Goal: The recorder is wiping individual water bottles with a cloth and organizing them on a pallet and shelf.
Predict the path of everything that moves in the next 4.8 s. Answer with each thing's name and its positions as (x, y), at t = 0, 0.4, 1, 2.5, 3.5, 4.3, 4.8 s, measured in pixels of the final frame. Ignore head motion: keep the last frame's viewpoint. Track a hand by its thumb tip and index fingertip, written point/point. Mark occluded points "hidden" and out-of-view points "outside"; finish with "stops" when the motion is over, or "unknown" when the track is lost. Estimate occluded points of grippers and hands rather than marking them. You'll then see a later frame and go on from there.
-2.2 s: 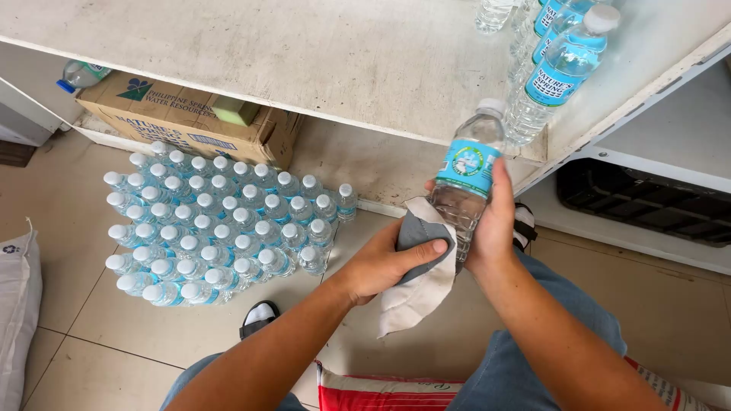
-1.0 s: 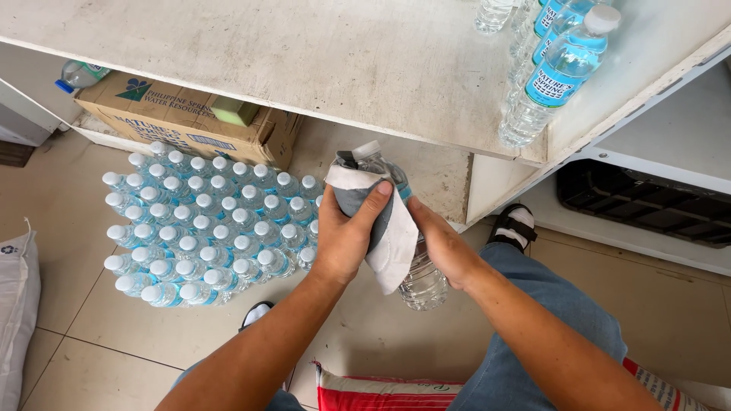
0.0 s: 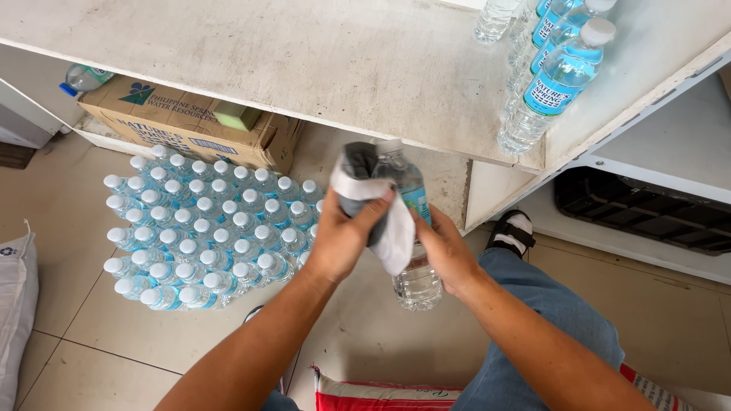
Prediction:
clear water bottle with blue label: (407, 224) (443, 199) (478, 179) (402, 225) (409, 221) (478, 181) (477, 183)
grey and white cloth: (372, 201) (413, 219) (428, 253) (367, 204) (360, 196) (428, 258) (421, 251)
left hand: (396, 199)/(375, 169) (435, 250)/(417, 167) (458, 271)/(437, 229) (405, 200)/(369, 177) (379, 174)/(376, 174) (460, 270)/(425, 242) (445, 263)/(423, 238)
right hand: (411, 211)/(393, 221) (457, 182)/(428, 194) (520, 162)/(470, 168) (393, 265)/(387, 233) (403, 241)/(393, 223) (497, 164)/(458, 177) (500, 160)/(450, 173)

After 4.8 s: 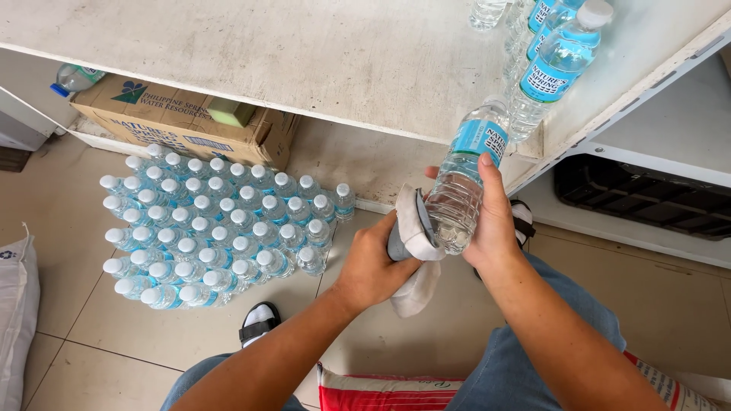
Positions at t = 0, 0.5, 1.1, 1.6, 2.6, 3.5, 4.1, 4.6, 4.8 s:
clear water bottle with blue label: (469, 174) (403, 208) (391, 235) (396, 221) (428, 192) (394, 233) (443, 175) (448, 177) (427, 190)
grey and white cloth: (413, 245) (391, 237) (343, 198) (335, 190) (408, 248) (342, 198) (417, 243) (421, 260) (412, 250)
left hand: (438, 256)/(416, 232) (431, 226)/(395, 200) (375, 174)/(355, 173) (355, 159)/(347, 166) (446, 256)/(424, 223) (364, 167)/(352, 172) (447, 235)/(418, 220) (461, 274)/(441, 232) (460, 258)/(428, 220)
right hand: (491, 149)/(442, 164) (422, 205)/(392, 195) (379, 250)/(370, 237) (401, 217)/(389, 218) (466, 178)/(428, 178) (381, 254)/(389, 221) (468, 170)/(433, 171) (488, 163)/(434, 171) (463, 181)/(439, 170)

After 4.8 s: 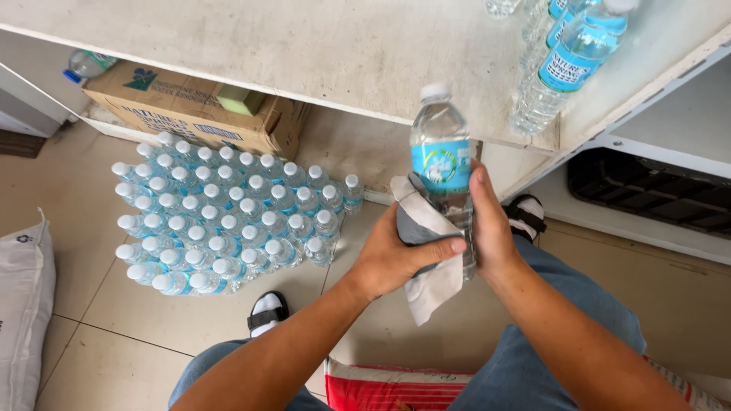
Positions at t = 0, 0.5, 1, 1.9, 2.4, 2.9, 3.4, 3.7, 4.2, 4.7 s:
clear water bottle with blue label: (443, 180) (408, 203) (410, 223) (473, 155) (495, 157) (457, 168) (404, 220) (410, 218) (479, 152) (443, 176)
grey and white cloth: (427, 242) (380, 199) (359, 186) (437, 253) (440, 248) (429, 247) (352, 182) (363, 187) (432, 233) (423, 244)
left hand: (478, 251)/(443, 211) (424, 188)/(382, 163) (382, 152)/(369, 157) (481, 256)/(446, 224) (452, 265)/(441, 237) (475, 256)/(441, 216) (383, 151)/(362, 152) (394, 156)/(366, 153) (462, 242)/(429, 200) (465, 244)/(434, 216)
right hand: (481, 172)/(456, 160) (441, 186)/(407, 186) (410, 231)/(394, 209) (515, 143)/(453, 155) (550, 135)/(472, 145) (495, 165)/(458, 149) (409, 235)/(388, 196) (404, 236)/(392, 216) (509, 142)/(464, 145) (490, 161)/(425, 167)

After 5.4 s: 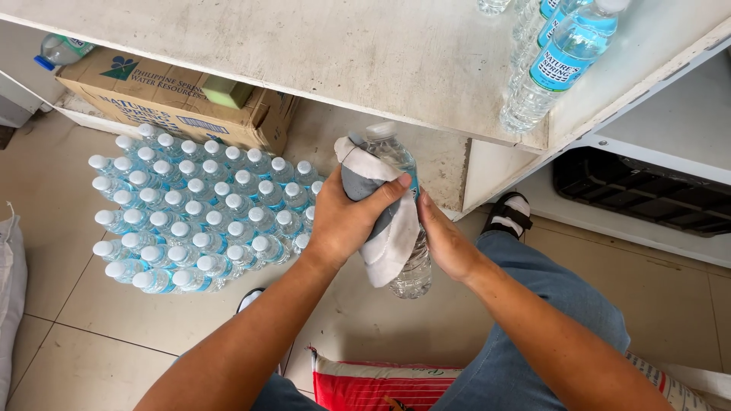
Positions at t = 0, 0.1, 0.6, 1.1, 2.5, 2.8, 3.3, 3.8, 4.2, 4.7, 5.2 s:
clear water bottle with blue label: (399, 210) (401, 210) (402, 214) (473, 160) (408, 210) (442, 169) (459, 161) (404, 209) (408, 213) (455, 160) (448, 166)
grey and white cloth: (378, 205) (378, 201) (358, 184) (428, 239) (352, 177) (409, 218) (434, 258) (373, 197) (355, 178) (418, 239) (428, 252)
left hand: (417, 184)/(377, 175) (414, 176)/(379, 172) (375, 148)/(368, 165) (458, 236)/(434, 228) (370, 144)/(366, 144) (442, 217)/(409, 182) (480, 248)/(443, 228) (413, 172)/(374, 170) (375, 141)/(364, 150) (451, 236)/(422, 213) (473, 254)/(433, 222)
right hand: (421, 199)/(397, 172) (424, 197)/(397, 177) (418, 200)/(393, 198) (519, 143)/(471, 144) (427, 205)/(391, 208) (478, 154)/(427, 171) (493, 153)/(448, 160) (427, 201)/(391, 184) (403, 228)/(390, 203) (492, 149)/(440, 164) (487, 164)/(430, 159)

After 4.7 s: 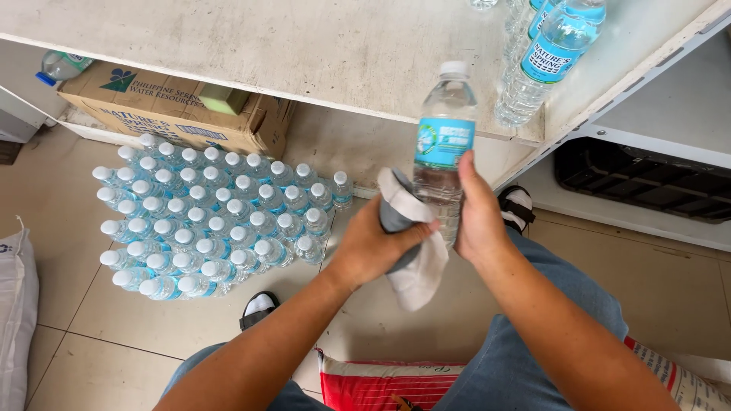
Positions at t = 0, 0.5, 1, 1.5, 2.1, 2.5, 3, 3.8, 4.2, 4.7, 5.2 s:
clear water bottle with blue label: (443, 155) (435, 161) (404, 194) (398, 204) (455, 151) (418, 175) (400, 204) (450, 151) (463, 146) (398, 192) (398, 204)
grey and white cloth: (410, 235) (420, 248) (387, 217) (346, 182) (433, 257) (411, 238) (363, 189) (421, 232) (426, 254) (382, 211) (351, 187)
left hand: (441, 231)/(414, 209) (462, 248)/(425, 218) (424, 200)/(385, 187) (360, 143)/(356, 148) (471, 255)/(440, 232) (450, 228)/(414, 211) (383, 154)/(369, 158) (445, 240)/(417, 206) (461, 246)/(431, 231) (415, 188)/(390, 183) (359, 146)/(360, 159)
right hand: (479, 143)/(429, 160) (472, 158)/(417, 155) (429, 188)/(397, 171) (422, 198)/(394, 201) (506, 148)/(469, 162) (455, 170)/(413, 169) (416, 191)/(390, 169) (473, 146)/(448, 161) (507, 146)/(435, 154) (420, 187)/(383, 175) (408, 199)/(388, 182)

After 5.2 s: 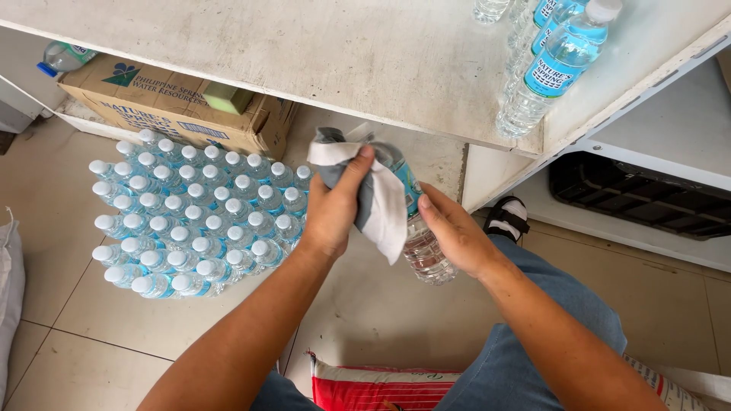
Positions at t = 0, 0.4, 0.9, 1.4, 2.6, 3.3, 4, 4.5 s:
clear water bottle with blue label: (408, 205) (411, 188) (460, 150) (411, 191) (477, 154) (417, 193) (415, 196) (469, 159)
grey and white cloth: (363, 187) (379, 196) (435, 250) (394, 212) (431, 238) (397, 217) (386, 202) (440, 258)
left hand: (375, 147)/(372, 160) (402, 163)/(388, 170) (477, 253)/(438, 228) (430, 199)/(393, 186) (463, 239)/(431, 211) (438, 207)/(400, 192) (424, 183)/(385, 172) (484, 263)/(444, 230)
right hand: (419, 201)/(398, 184) (432, 192)/(415, 188) (497, 153)/(454, 161) (444, 185)/(403, 190) (516, 158)/(464, 152) (458, 194)/(413, 173) (438, 191)/(416, 208) (512, 156)/(471, 170)

